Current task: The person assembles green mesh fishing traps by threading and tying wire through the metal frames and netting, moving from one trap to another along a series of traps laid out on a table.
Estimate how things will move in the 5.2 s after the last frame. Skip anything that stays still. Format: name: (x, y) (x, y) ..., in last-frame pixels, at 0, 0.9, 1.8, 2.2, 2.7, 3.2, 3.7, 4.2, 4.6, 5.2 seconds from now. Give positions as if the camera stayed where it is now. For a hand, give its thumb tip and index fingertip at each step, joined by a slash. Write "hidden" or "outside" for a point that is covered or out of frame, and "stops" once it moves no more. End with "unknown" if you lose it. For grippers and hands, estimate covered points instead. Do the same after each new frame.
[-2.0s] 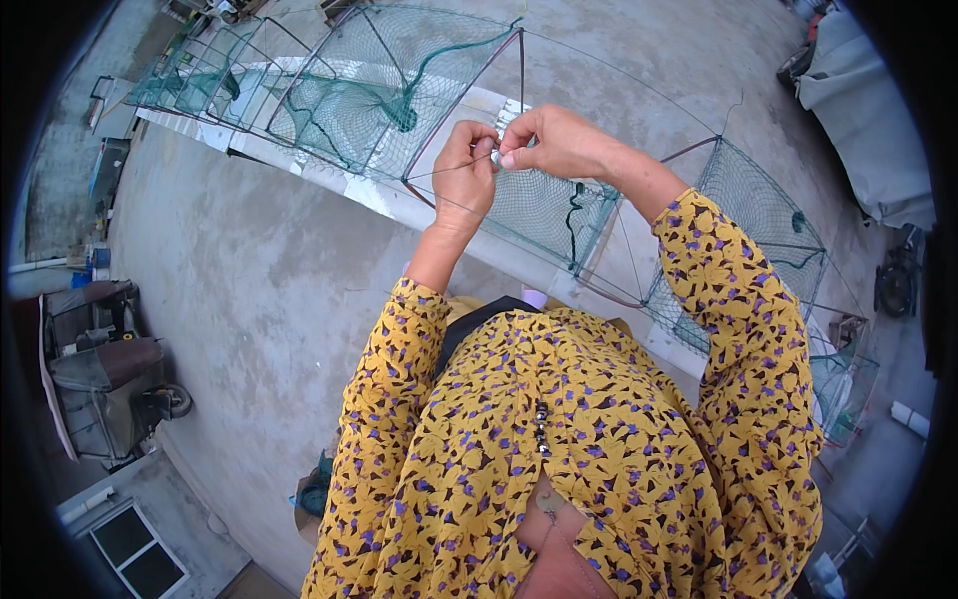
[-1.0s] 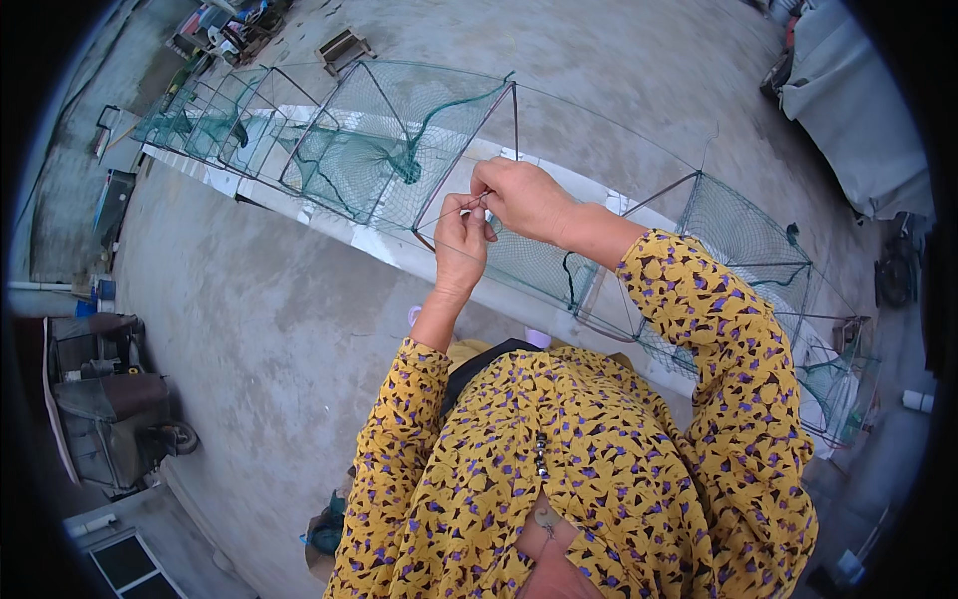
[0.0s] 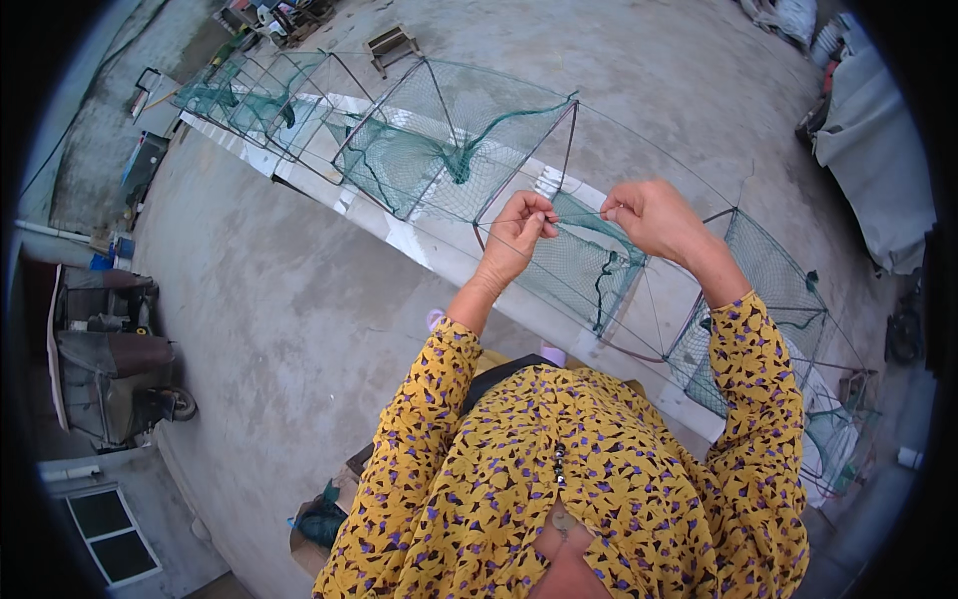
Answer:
thin green twine: (576, 217) (550, 216) (554, 219) (546, 207) (544, 207) (551, 204) (544, 208) (549, 204) (547, 213) (540, 201)
right hand: (620, 212)/(613, 213) (561, 202)/(567, 204) (567, 223)/(567, 219) (552, 207)/(557, 202) (554, 210)/(560, 211) (556, 177)/(553, 189) (546, 220)/(554, 218) (552, 210)/(565, 202) (550, 206)/(562, 216) (533, 179)/(538, 189)

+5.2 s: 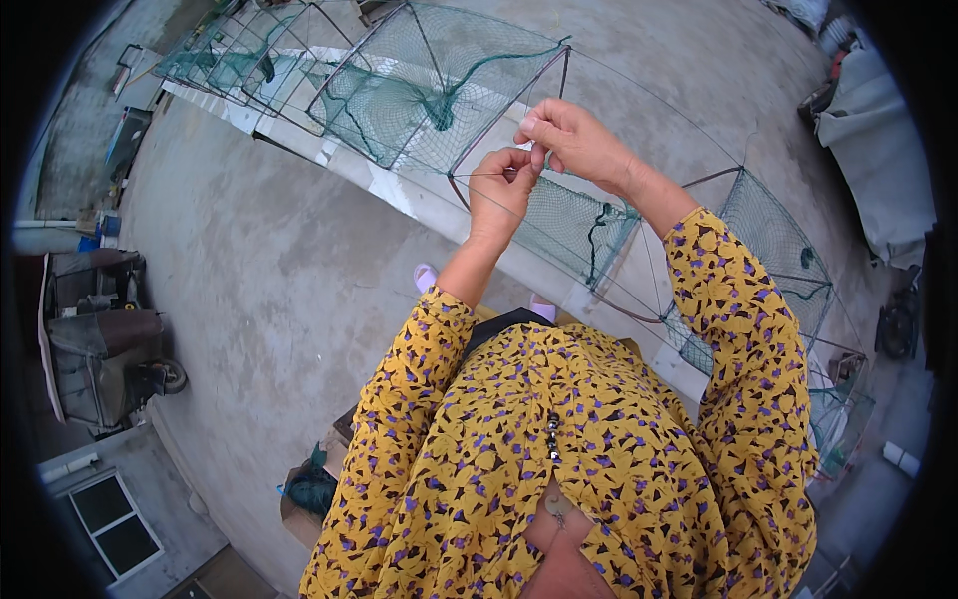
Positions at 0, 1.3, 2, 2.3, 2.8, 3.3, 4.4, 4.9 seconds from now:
thin green twine: (533, 150) (627, 183) (658, 104) (671, 92) (674, 111) (655, 108) (668, 133) (646, 137)
green mesh funnel: (569, 229) (634, 233) (638, 238) (635, 244) (638, 247) (638, 255) (627, 251) (625, 253)
left hand: (540, 163)/(537, 163) (619, 217)/(618, 217) (650, 83)/(652, 86) (644, 91)/(651, 83) (669, 97)/(675, 89) (650, 93)/(643, 88) (659, 119)/(668, 117) (649, 123)/(665, 123)
right hand: (526, 125)/(532, 137) (631, 149)/(631, 160) (660, 110)/(646, 119) (679, 95)/(680, 95) (661, 101)/(657, 100) (664, 101)/(663, 108) (685, 144)/(683, 144) (646, 139)/(639, 138)

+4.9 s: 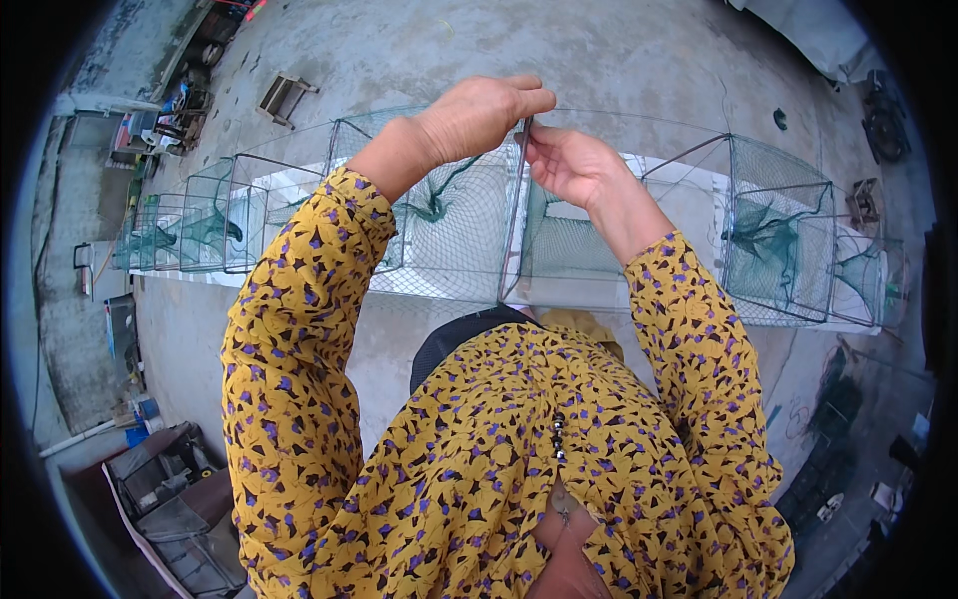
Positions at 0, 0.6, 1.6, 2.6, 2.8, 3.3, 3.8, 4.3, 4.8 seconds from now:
thin green twine: (527, 127) (520, 125) (531, 115) (530, 115) (535, 106) (537, 114) (538, 113) (538, 107) (544, 106)
right hand: (531, 127)/(524, 130) (530, 120)/(521, 127) (542, 105)/(530, 113) (539, 108)/(530, 115) (543, 105)/(537, 110) (543, 123)/(543, 120) (547, 126)/(549, 118) (551, 107)/(555, 105) (558, 104)/(559, 103)

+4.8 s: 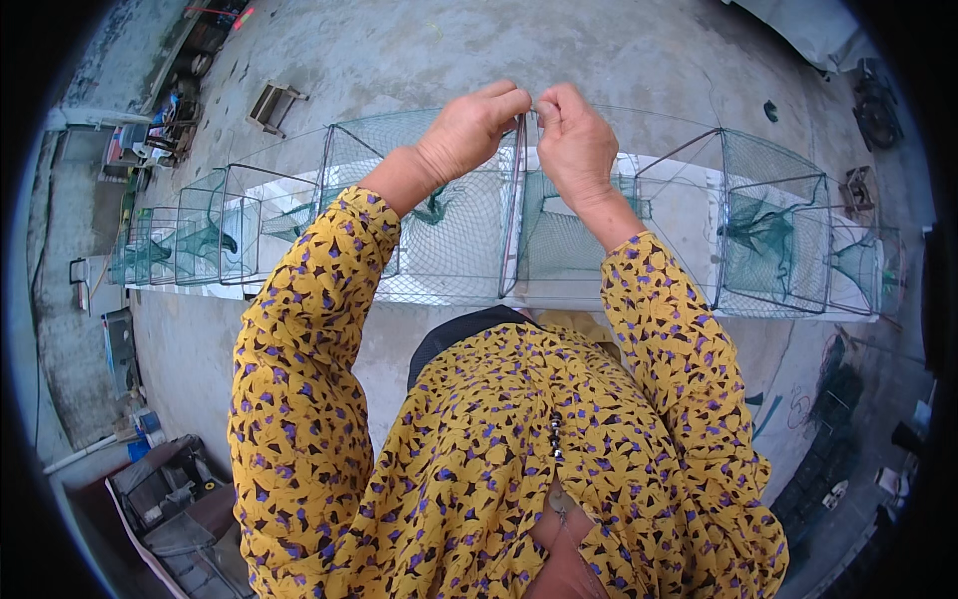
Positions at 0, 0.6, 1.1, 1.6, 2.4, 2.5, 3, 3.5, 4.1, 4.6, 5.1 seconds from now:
thin green twine: (533, 109) (521, 87) (522, 93) (520, 91) (546, 106) (543, 111) (530, 125) stops
left hand: (506, 118)/(519, 111) (512, 91)/(511, 94) (524, 94)/(514, 98) (530, 101)/(518, 103) (538, 102)/(537, 102) (537, 105)/(535, 105) (526, 114)/(532, 109) (525, 116)/(531, 110) stops
right hand: (548, 107)/(548, 106) (521, 67)/(524, 64) (538, 84)/(544, 87) (523, 78)/(527, 75) (555, 105)/(558, 107) (552, 109)/(554, 113) (531, 119)/(526, 123) (533, 119)/(522, 125) (535, 120)/(527, 124) (533, 120)/(521, 126) (532, 117)/(517, 123)

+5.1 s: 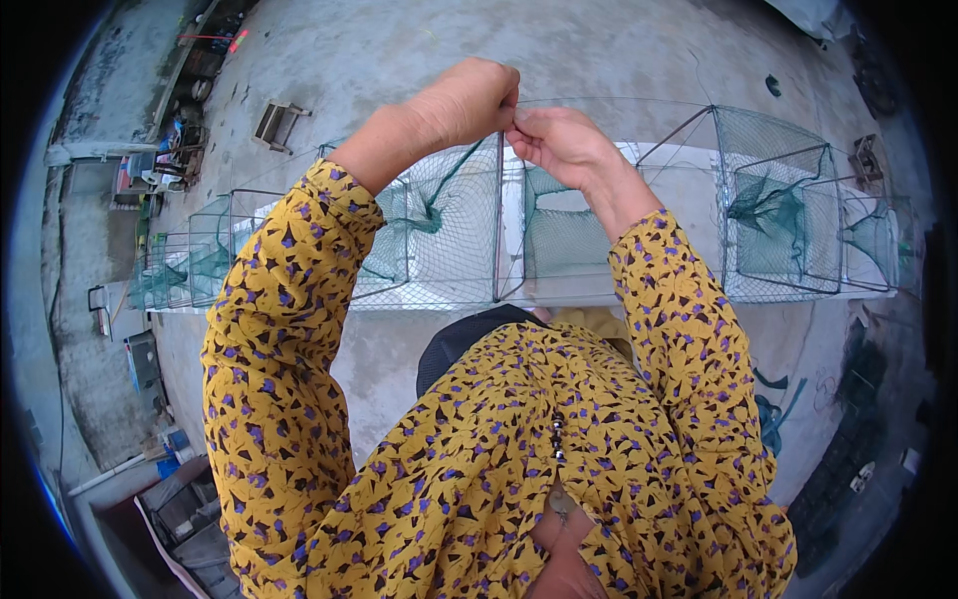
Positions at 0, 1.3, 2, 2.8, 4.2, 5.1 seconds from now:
thin green twine: (512, 118) (511, 103) (501, 100) (506, 95) hidden hidden
green mesh funnel: (566, 235) (565, 234) (563, 234) (205, 265) stops
left hand: (509, 113)/(505, 105) (506, 100)/(508, 89) (495, 99)/(491, 79) (506, 85)/(511, 75) (567, 332)/(573, 324) (566, 200)/(543, 158)
right hand: (516, 112)/(502, 120) (516, 107)/(502, 113) (512, 102)/(500, 110) (585, 122)/(573, 113) (635, 253)/(626, 241) (575, 304)/(562, 285)

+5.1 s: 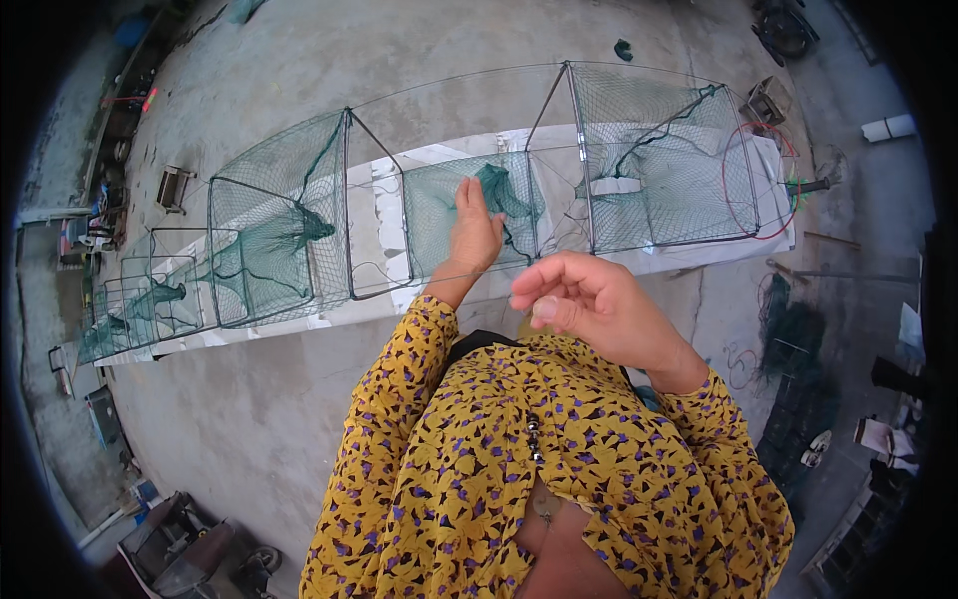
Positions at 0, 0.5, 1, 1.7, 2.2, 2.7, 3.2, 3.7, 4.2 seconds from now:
green mesh funnel: (472, 213) (436, 234) (451, 225) (450, 227) (448, 228) (441, 231) (434, 231) stops
left hand: (500, 218)/(475, 179) (457, 224)/(449, 212) (417, 226)/(407, 216) (397, 193)/(401, 186) (399, 185)/(397, 174) (388, 202)/(376, 181) (362, 197)/(368, 199) (361, 204)/(357, 198) (356, 199)/(357, 202)
right hand: (538, 306)/(521, 290) (517, 301)/(500, 291) (455, 185)/(456, 167) (507, 183)/(515, 167) (444, 196)/(422, 184) (480, 196)/(472, 187) (475, 186)/(469, 180) (478, 201)/(471, 194) (474, 191)/(468, 182)

